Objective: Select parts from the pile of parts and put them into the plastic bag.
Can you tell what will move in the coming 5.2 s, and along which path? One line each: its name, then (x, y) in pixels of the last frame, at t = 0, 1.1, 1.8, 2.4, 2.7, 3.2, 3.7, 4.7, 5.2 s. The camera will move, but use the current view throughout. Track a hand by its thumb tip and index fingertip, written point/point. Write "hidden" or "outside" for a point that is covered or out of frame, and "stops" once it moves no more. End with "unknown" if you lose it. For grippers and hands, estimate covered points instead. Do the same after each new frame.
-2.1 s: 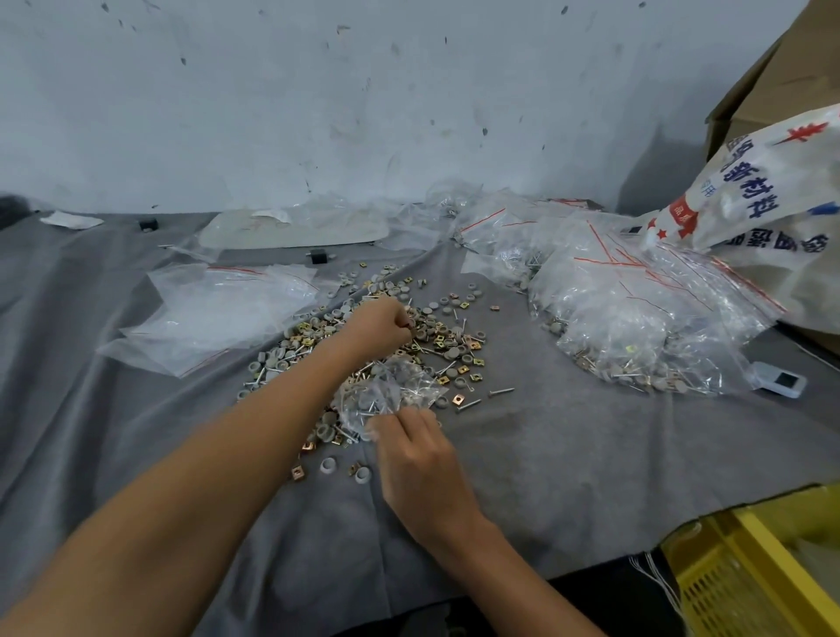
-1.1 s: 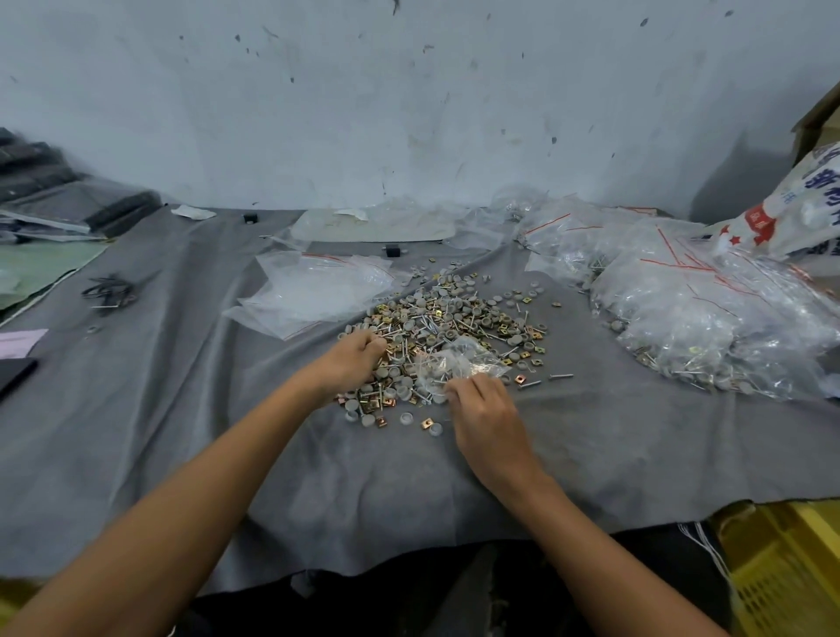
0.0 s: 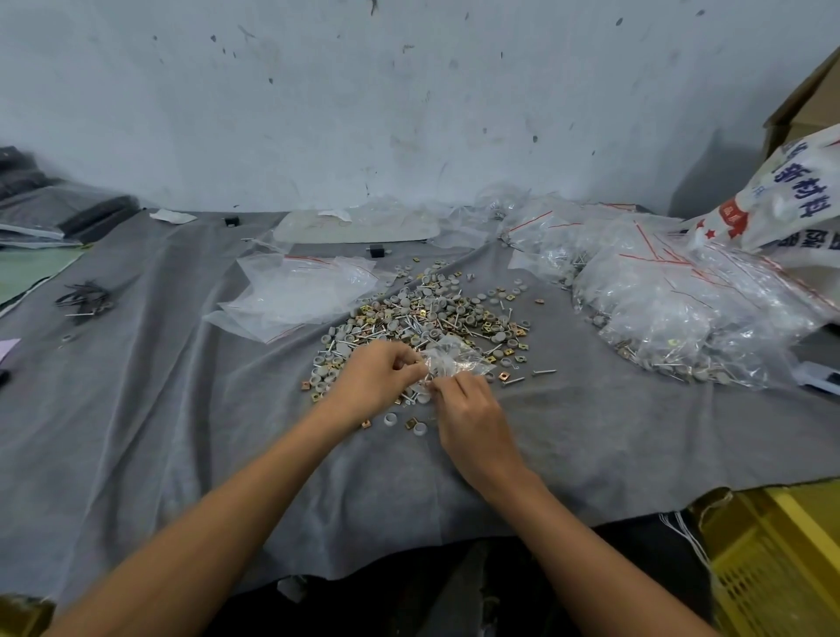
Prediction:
clear zip bag with red stripe: (450, 359) (444, 361) (445, 361) (443, 361) (444, 361) (443, 361) (443, 363) (445, 319) (467, 315)
left hand: (427, 363)/(424, 372) (388, 359)/(405, 335) (359, 395)/(345, 397) (349, 392)/(356, 393) (340, 387)/(346, 383) (355, 394)/(363, 382) (384, 369)/(387, 359) (418, 328)/(419, 300) (417, 271)/(423, 273)
right hand: (439, 391)/(438, 394) (438, 392)/(437, 390) (437, 393)/(437, 394) (438, 394)/(437, 393) (439, 396)/(436, 393) (438, 393)/(436, 394) (438, 393)/(436, 394) (466, 317)/(460, 322) (491, 238)/(473, 245)

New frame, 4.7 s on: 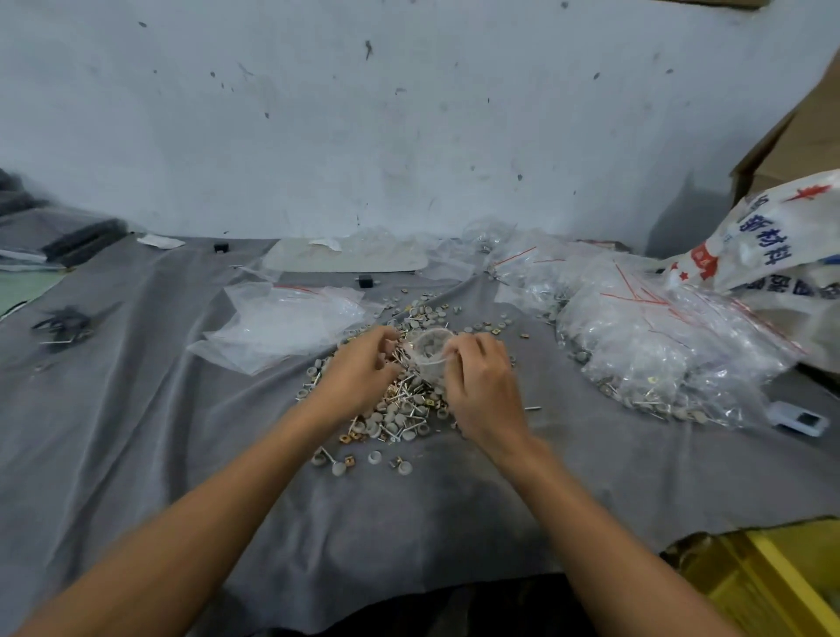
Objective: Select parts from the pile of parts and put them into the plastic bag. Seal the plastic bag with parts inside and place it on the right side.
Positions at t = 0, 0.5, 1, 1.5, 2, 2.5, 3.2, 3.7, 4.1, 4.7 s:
clear zip bag with red stripe: (432, 356) (454, 355) (439, 333) (425, 359) (417, 368) (410, 360) (418, 358) (492, 385) hidden hidden
left hand: (405, 363)/(406, 335) (405, 311)/(411, 313) (408, 270)/(413, 276) (414, 289)/(411, 303) (405, 301)/(406, 310) (389, 300)/(388, 310) (378, 302)/(381, 312) (386, 360)/(389, 366) (317, 376)/(318, 385) (290, 354)/(287, 344)
right hand: (453, 355)/(447, 359) (477, 282)/(459, 288) (501, 279)/(481, 274) (415, 301)/(418, 293) (409, 308)/(422, 310) (443, 315)/(450, 318) (478, 318)/(480, 324) (533, 342)/(534, 349) (711, 278)/(722, 268) (447, 426)/(437, 413)

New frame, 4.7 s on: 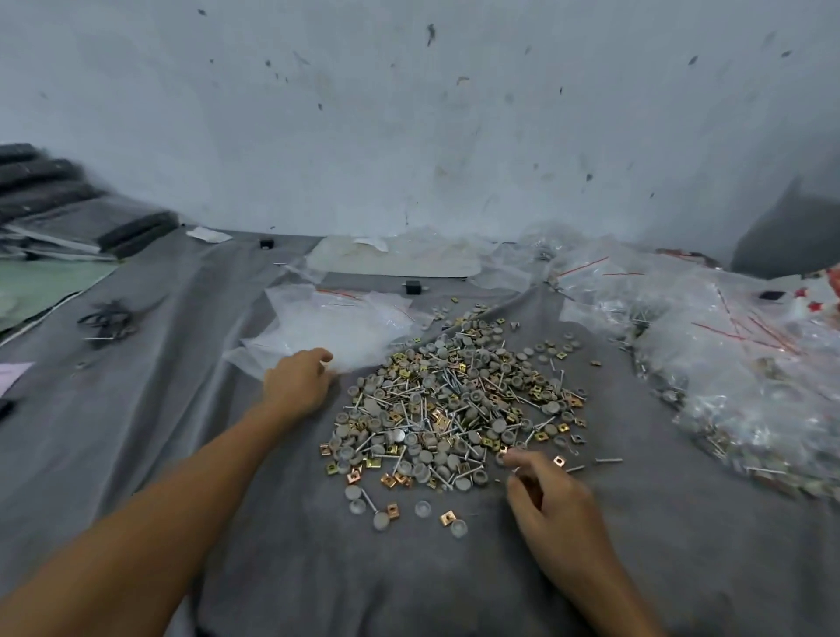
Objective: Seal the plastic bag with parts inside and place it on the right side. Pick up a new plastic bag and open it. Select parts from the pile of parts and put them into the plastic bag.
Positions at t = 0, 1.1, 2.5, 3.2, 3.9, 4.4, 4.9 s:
clear zip bag with red stripe: (322, 341) (457, 407) (448, 418) (503, 419) (509, 445) (517, 446) (508, 447)
left hand: (331, 369)/(327, 356) (425, 442)/(437, 410) (448, 418)/(459, 410) (467, 394)/(465, 404) (454, 459)/(435, 450) (456, 459)/(445, 447) (431, 440)/(429, 451)
right hand: (509, 479)/(497, 461) (474, 421)/(480, 433) (464, 443)/(467, 436) (502, 407)/(491, 362) (522, 442)/(515, 428) (529, 442)/(520, 429) (523, 443)/(516, 438)

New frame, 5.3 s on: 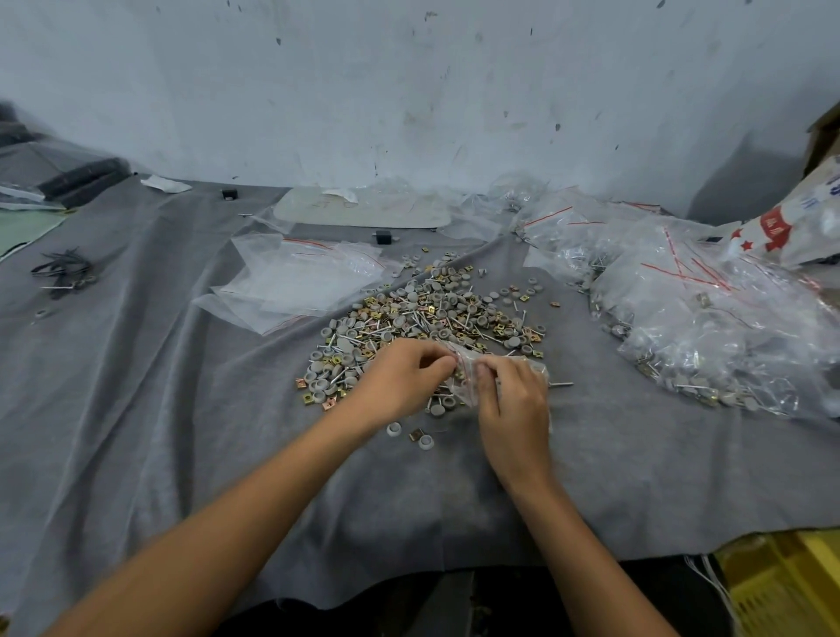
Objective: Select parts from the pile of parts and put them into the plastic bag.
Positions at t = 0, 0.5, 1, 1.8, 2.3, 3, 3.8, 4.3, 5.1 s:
clear zip bag with red stripe: (472, 373) (479, 372) (478, 371) (479, 370) (477, 371) (479, 370) (477, 372) (473, 374) (501, 353)
left hand: (452, 358)/(460, 369) (458, 342)/(461, 356) (421, 343)/(430, 341) (429, 359)/(417, 374) (446, 372)/(444, 372) (444, 386)/(434, 386) (465, 351)/(465, 358) (446, 380)/(446, 367) (448, 341)/(461, 326)
right hand: (483, 366)/(477, 362) (485, 367)/(478, 364) (494, 365)/(484, 364) (494, 365)/(486, 364) (496, 365)/(487, 365) (498, 362)/(491, 363) (493, 364)/(486, 365) (488, 362)/(486, 368) (518, 362)/(513, 357)

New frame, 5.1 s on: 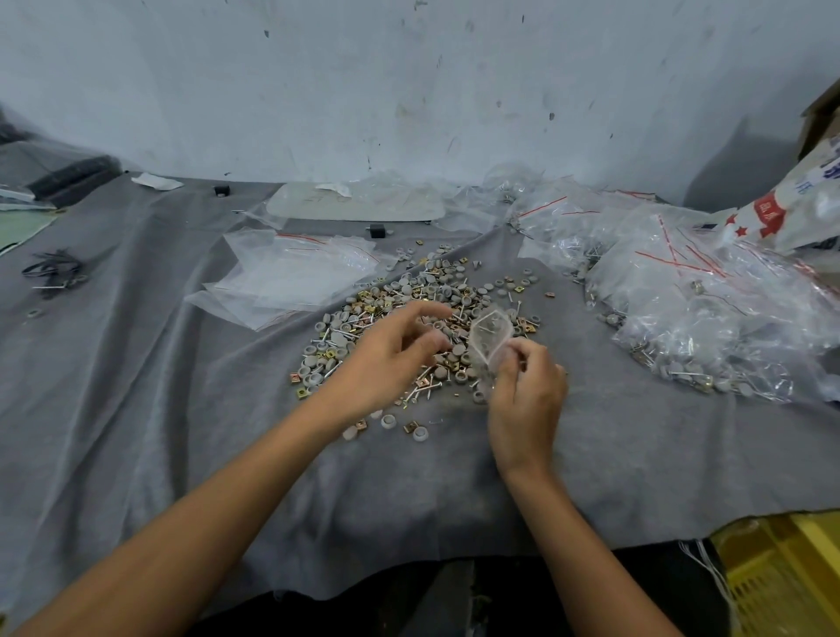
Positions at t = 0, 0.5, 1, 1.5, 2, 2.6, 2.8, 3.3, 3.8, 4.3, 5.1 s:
clear zip bag with red stripe: (493, 344) (485, 347) (473, 354) (467, 357) stops
left hand: (440, 333)/(452, 317) (430, 388)/(406, 385) (401, 389)/(395, 378) (419, 361)/(407, 368) (441, 341)/(427, 354) (442, 332)/(451, 346) (456, 332)/(462, 336) (431, 385)/(409, 390) (437, 371)/(423, 356) (414, 370)/(404, 373) (450, 326)/(440, 351)
right hand: (510, 353)/(505, 347) (504, 353)/(500, 345) (495, 356)/(489, 349) (488, 356)/(482, 352) stops

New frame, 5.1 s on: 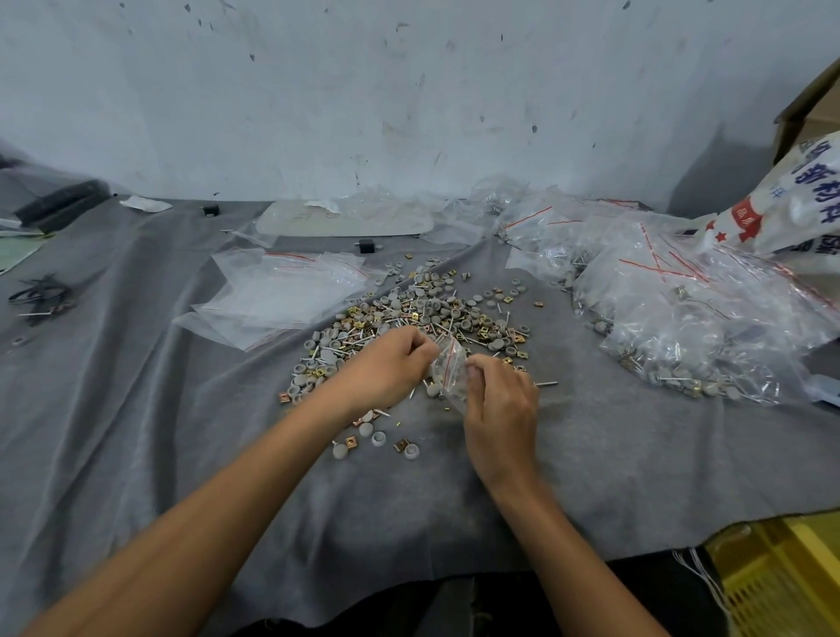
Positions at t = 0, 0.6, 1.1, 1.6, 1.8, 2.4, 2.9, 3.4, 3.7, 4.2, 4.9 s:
clear zip bag with red stripe: (451, 369) (452, 369) (452, 371) (463, 363) (511, 331) (511, 352) (488, 364) (478, 371) (473, 373) (468, 377) (499, 361)
left hand: (438, 340)/(428, 366) (431, 338)/(429, 354) (440, 341)/(440, 358) (409, 343)/(425, 345) (390, 348)/(404, 350) (378, 357)/(385, 358) (442, 382)/(438, 370) (423, 393)/(421, 386) (411, 362)/(409, 361) (452, 357)/(445, 355) (433, 370)/(438, 369)
right hand: (476, 371)/(468, 365) (475, 369)/(468, 366) (475, 367)/(469, 363) (488, 355)/(478, 352) (524, 319)/(515, 317) (532, 351)/(527, 353) (515, 364)/(508, 361) (503, 367)/(497, 367) (497, 369)/(489, 368) (487, 371)/(481, 371) (525, 366)/(520, 361)

